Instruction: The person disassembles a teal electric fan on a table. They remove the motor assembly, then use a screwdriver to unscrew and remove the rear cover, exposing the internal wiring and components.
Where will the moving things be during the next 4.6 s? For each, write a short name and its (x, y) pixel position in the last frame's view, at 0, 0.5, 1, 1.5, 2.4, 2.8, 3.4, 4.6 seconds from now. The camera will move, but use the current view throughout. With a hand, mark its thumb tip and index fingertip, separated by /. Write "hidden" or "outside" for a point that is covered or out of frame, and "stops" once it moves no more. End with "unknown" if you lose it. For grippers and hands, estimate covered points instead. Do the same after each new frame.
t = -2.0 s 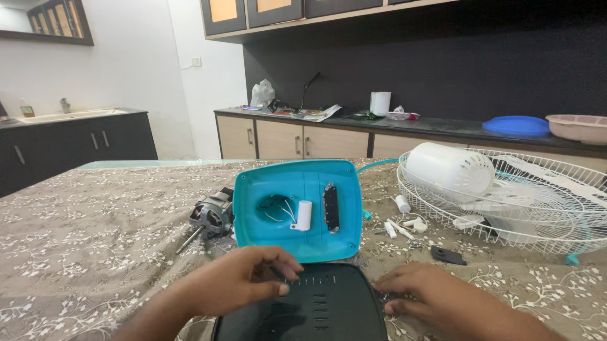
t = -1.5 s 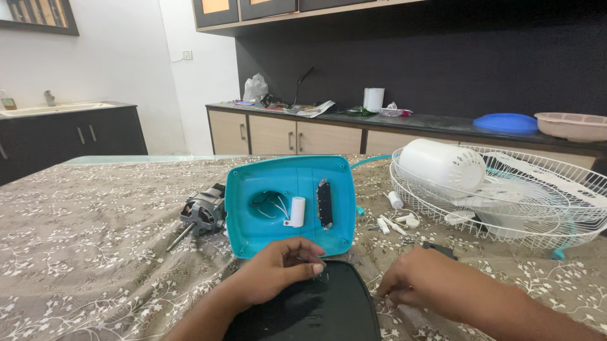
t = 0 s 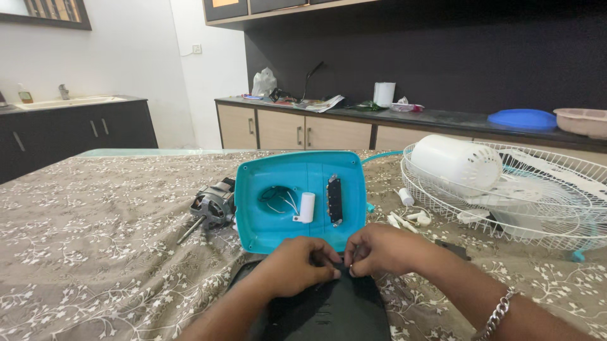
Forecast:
black vented cover plate: (313, 311) (297, 315) (307, 312) (303, 315) (296, 307) (296, 306) (309, 308) (204, 326)
left hand: (334, 278)/(333, 265) (346, 277)/(343, 265) (337, 278)/(336, 266) (334, 268)/(332, 253) (261, 269)/(255, 259) (239, 272)/(234, 262) (279, 264)/(270, 254) (177, 293)/(173, 297)
right hand: (358, 273)/(351, 267) (392, 308)/(382, 291) (397, 303)/(393, 297) (357, 259)/(357, 259) (367, 280)/(385, 284) (368, 283)/(371, 277) (373, 278)/(373, 272) (261, 270)/(266, 272)

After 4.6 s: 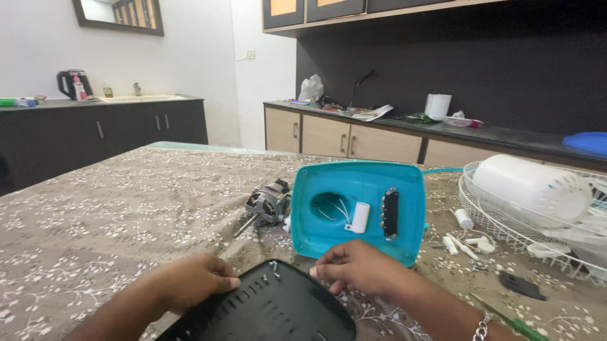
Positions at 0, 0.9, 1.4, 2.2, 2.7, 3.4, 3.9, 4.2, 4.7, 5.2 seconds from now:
black vented cover plate: (266, 317) (215, 302) stops
green-handled screwdriver: (518, 326) (517, 322) (534, 326) (385, 258) (391, 270) (387, 273) (383, 269) (376, 275) (384, 276) (380, 271)
teal plastic fan base: (358, 212) (358, 212) (358, 212) (371, 216) stops
white cylindrical capacitor: (360, 217) (360, 217) (360, 217) (377, 221) (373, 222) stops
left hand: (236, 283)/(230, 285) (216, 228)/(199, 225) (346, 227)/(336, 216) (352, 233)/(360, 231) (356, 240)/(361, 232) (358, 240)/(361, 231) (352, 237)/(362, 231) (344, 231)/(361, 231) (335, 229)/(364, 234) (329, 227)/(364, 233)
right hand: (316, 273)/(318, 275) (474, 307)/(492, 304) (526, 327)/(521, 315) (381, 237)/(364, 247) (383, 249)/(370, 261) (376, 251)/(361, 259) (370, 244)/(363, 247) (370, 252)/(356, 253) (371, 247)/(365, 250) (371, 246)/(356, 248)

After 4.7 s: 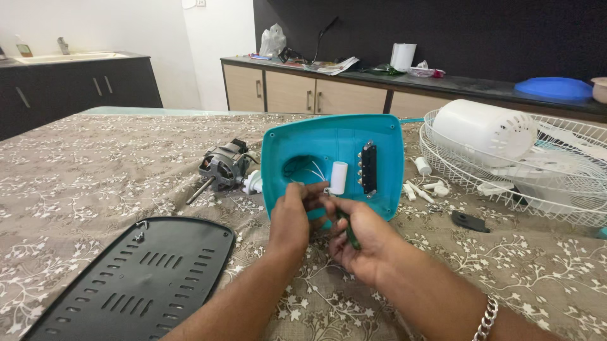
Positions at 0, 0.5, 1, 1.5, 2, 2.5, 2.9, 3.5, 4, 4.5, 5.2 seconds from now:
green-handled screwdriver: (346, 227) (343, 223) (339, 219) (341, 225) (353, 230) (353, 222) (343, 216) (349, 213) (346, 214) (347, 218) (343, 207)
left hand: (296, 184)/(328, 187) (291, 183)/(328, 187) (289, 179)/(329, 185) (288, 180)/(330, 186) (305, 184)/(331, 187) (323, 194)/(329, 188) (322, 191)/(327, 185) (294, 166)/(271, 163) (288, 172)/(283, 183) (287, 173)/(283, 183) (291, 176)/(276, 175)
right hand: (335, 200)/(330, 204) (336, 200)/(320, 203) (334, 196)/(327, 200) (332, 194)/(330, 189) (336, 196)/(327, 193) (334, 191)/(324, 193) (342, 197)/(327, 198) (350, 202)/(329, 205) (346, 202)/(326, 204) (346, 204)/(325, 208) (341, 202)/(327, 213)

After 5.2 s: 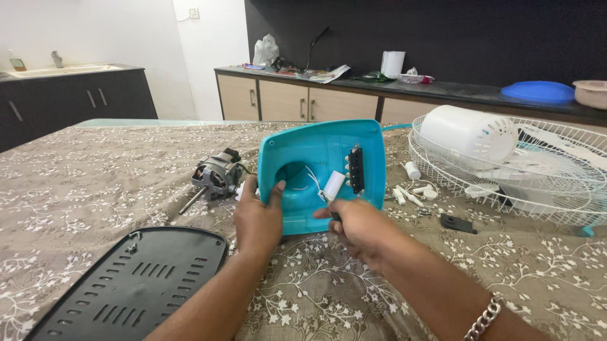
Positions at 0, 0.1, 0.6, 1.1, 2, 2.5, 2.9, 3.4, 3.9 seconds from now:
green-handled screwdriver: (333, 212) (330, 204) (327, 194) (322, 193) (336, 209) (328, 225) (333, 219) (357, 193) (336, 229)
white cylindrical capacitor: (333, 186) (333, 186) (333, 186) (333, 186) (327, 199) (317, 206) (324, 203) (325, 205) (329, 198)
left hand: (282, 182)/(267, 182) (283, 184)/(266, 183) (280, 184)/(260, 182) (278, 184)/(262, 187) (268, 174)/(237, 165) (301, 192)/(296, 180) (315, 193)/(313, 184) (321, 200)/(311, 187) (312, 198)/(308, 189)
right hand: (331, 206)/(318, 218) (329, 209)/(323, 220) (334, 197)/(345, 211) (332, 204)/(327, 203) (330, 214)/(330, 182) (322, 228)/(318, 195) (333, 225)/(331, 194) (354, 190)/(348, 194) (330, 204)/(316, 212)

